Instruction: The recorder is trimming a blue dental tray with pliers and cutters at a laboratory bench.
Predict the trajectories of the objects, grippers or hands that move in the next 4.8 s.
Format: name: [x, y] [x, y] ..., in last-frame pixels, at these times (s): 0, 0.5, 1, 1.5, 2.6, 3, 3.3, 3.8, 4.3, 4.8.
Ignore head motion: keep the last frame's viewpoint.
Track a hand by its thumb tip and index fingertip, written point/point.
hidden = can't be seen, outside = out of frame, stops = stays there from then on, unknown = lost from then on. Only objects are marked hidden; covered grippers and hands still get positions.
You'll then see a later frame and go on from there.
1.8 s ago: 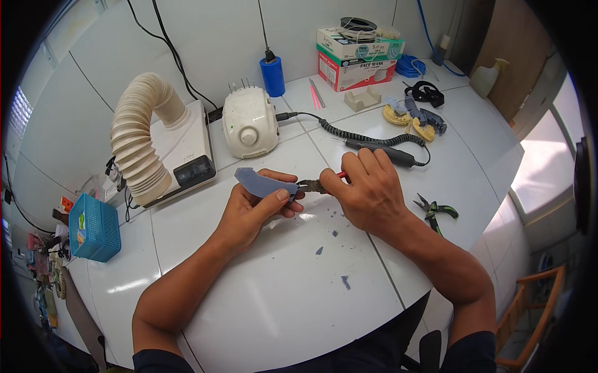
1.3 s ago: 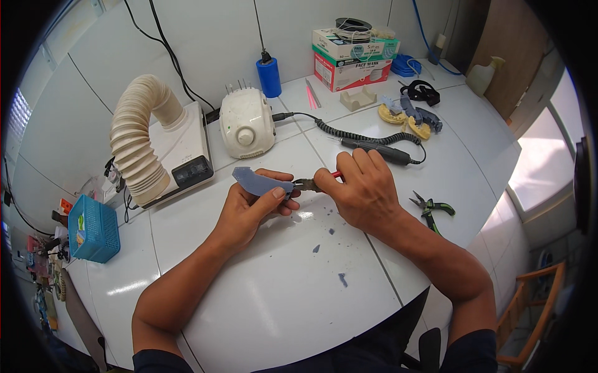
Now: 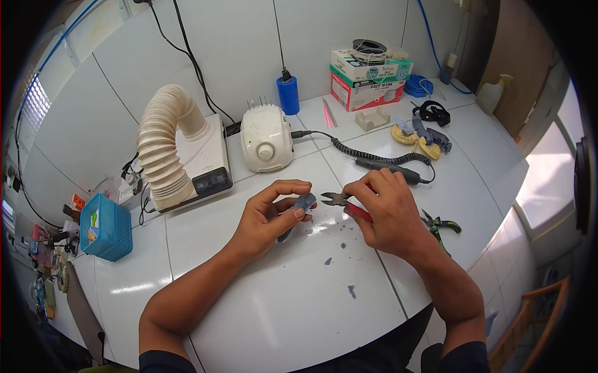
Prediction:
blue dental model: [299, 209] [297, 213] [297, 214] [297, 214] [303, 214] [300, 215] [291, 204] [301, 211] [307, 195] [305, 192]
red-handled cutters: [349, 204] [347, 210] [344, 213] [343, 215] [337, 227] [350, 207] [343, 219] [347, 218] [357, 211] [346, 212]
left hand: [300, 210]/[309, 186] [299, 206]/[310, 187] [301, 209]/[312, 187] [297, 205]/[310, 189] [295, 209]/[313, 189] [294, 203]/[311, 188] [291, 196]/[299, 177] [295, 206]/[281, 187] [308, 206]/[293, 170] [305, 200]/[295, 163]
right hand: [353, 212]/[349, 194] [354, 217]/[349, 199] [349, 222]/[346, 203] [351, 222]/[345, 205] [332, 239]/[340, 222] [336, 225]/[353, 203] [326, 234]/[340, 212] [328, 236]/[336, 216] [350, 219]/[346, 203] [375, 221]/[349, 195]

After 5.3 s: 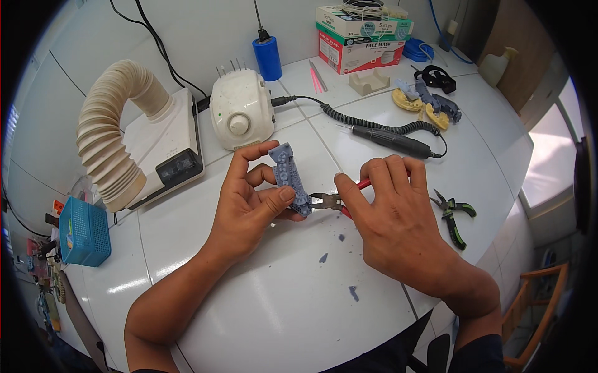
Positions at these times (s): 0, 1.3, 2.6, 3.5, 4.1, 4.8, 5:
blue dental model: [290, 179] [293, 185] [300, 194] [295, 195] [295, 194] [286, 180] [286, 178]
red-handled cutters: [341, 201] [342, 206] [339, 216] [335, 220] [335, 218] [337, 209] [337, 213]
left hand: [291, 188]/[274, 143] [291, 190]/[282, 148] [300, 205]/[295, 155] [297, 204]/[292, 158] [296, 200]/[290, 158] [287, 188]/[272, 145] [285, 185]/[271, 147]
right hand: [369, 211]/[347, 182] [361, 211]/[351, 182] [354, 217]/[347, 192] [355, 221]/[354, 213] [356, 215]/[357, 212] [356, 212]/[347, 190] [355, 216]/[347, 192]

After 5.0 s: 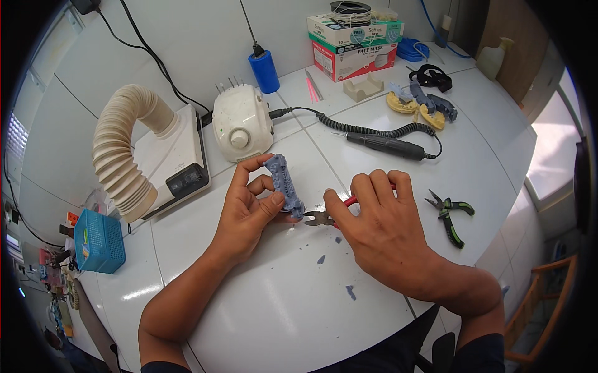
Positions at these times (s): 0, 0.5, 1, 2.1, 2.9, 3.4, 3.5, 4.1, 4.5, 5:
blue dental model: [285, 186] [282, 187] [284, 189] [284, 193] [277, 187] [275, 188] [275, 189] [281, 205] stops
red-handled cutters: [334, 217] [335, 214] [336, 214] [333, 222] [348, 197] [341, 198] [340, 199] [343, 203] stops
left hand: [284, 193]/[271, 158] [282, 191]/[268, 164] [285, 194]/[268, 167] [287, 195]/[267, 171] [274, 183]/[271, 165] [278, 185]/[258, 172] [281, 188]/[258, 173] [303, 212]/[287, 197] stops
right hand: [351, 219]/[342, 197] [350, 222]/[344, 197] [352, 221]/[344, 198] [350, 227]/[355, 224] [366, 206]/[353, 190] [355, 214]/[350, 193] [354, 214]/[350, 193] [354, 212]/[352, 202] [359, 213]/[352, 202] [353, 215]/[352, 206]

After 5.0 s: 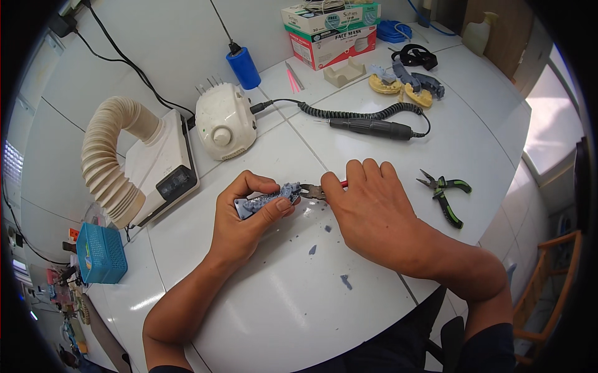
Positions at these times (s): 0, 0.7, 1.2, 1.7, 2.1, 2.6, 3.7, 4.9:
blue dental model: [266, 200] [263, 197] [263, 190] [264, 193] [270, 192] [278, 191] [289, 205] [274, 199]
red-handled cutters: [329, 192] [324, 191] [339, 186] [331, 187] [327, 187] [330, 184] [317, 201] [339, 165]
left hand: [287, 200]/[274, 192] [281, 195]/[268, 187] [265, 180]/[265, 185] [275, 184]/[271, 183] [278, 189]/[273, 182] [280, 192]/[287, 168] [288, 215]/[287, 188] [260, 199]/[279, 174]
right hand: [344, 202]/[342, 194] [343, 201]/[346, 195] [357, 189]/[342, 182] [353, 199]/[344, 184] [342, 200]/[342, 186] [349, 193]/[345, 169] [345, 213]/[347, 198] [321, 183]/[322, 160]

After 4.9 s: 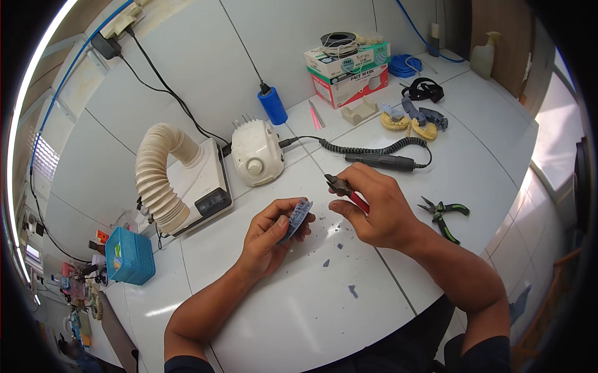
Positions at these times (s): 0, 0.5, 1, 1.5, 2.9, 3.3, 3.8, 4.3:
blue dental model: [296, 219] [314, 226] [321, 230] [325, 225] [323, 232] [306, 228] [303, 210] [304, 211]
red-handled cutters: [349, 193] [346, 215] [343, 218] [346, 219] [367, 233] [368, 207] [352, 212] [354, 211]
left hand: [284, 218]/[301, 200] [295, 215]/[326, 212] [312, 223]/[331, 231] [315, 223]/[332, 230] [316, 237]/[333, 227] [289, 219]/[316, 211] [291, 209]/[310, 207] [295, 209]/[306, 207]
right hand: [335, 207]/[336, 189] [323, 221]/[324, 207] [333, 226]/[331, 216] [346, 221]/[331, 217] [345, 224]/[335, 226] [333, 214]/[346, 207] [338, 215]/[342, 206] [358, 214]/[347, 199]

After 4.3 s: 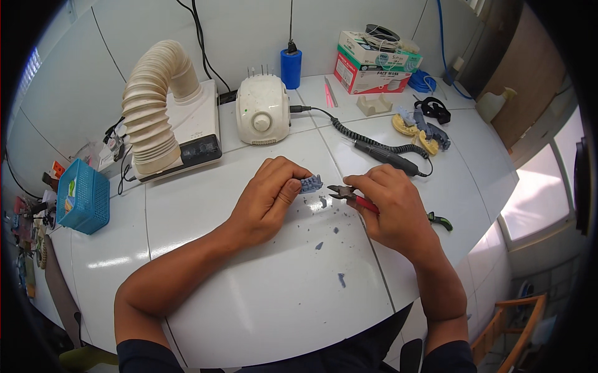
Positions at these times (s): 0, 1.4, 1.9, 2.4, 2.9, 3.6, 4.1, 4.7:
blue dental model: [307, 185] [311, 194] [309, 189] [293, 178] [303, 188] [332, 221] [332, 224] [335, 231]
red-handled cutters: [355, 198] [345, 201] [348, 198] [355, 189] [357, 192] [382, 221] [380, 225] [381, 229]
left hand: [301, 179]/[308, 180] [309, 199]/[309, 186] [308, 194]/[305, 182] [301, 192]/[301, 168] [307, 201]/[310, 181] [326, 236]/[344, 205] [328, 243]/[341, 213] [326, 249]/[345, 220]
right hand: [357, 202]/[352, 183] [353, 205]/[346, 181] [355, 203]/[347, 180] [348, 200]/[348, 173] [353, 207]/[352, 184] [385, 225]/[388, 204] [386, 226]/[386, 207] [389, 229]/[380, 214]

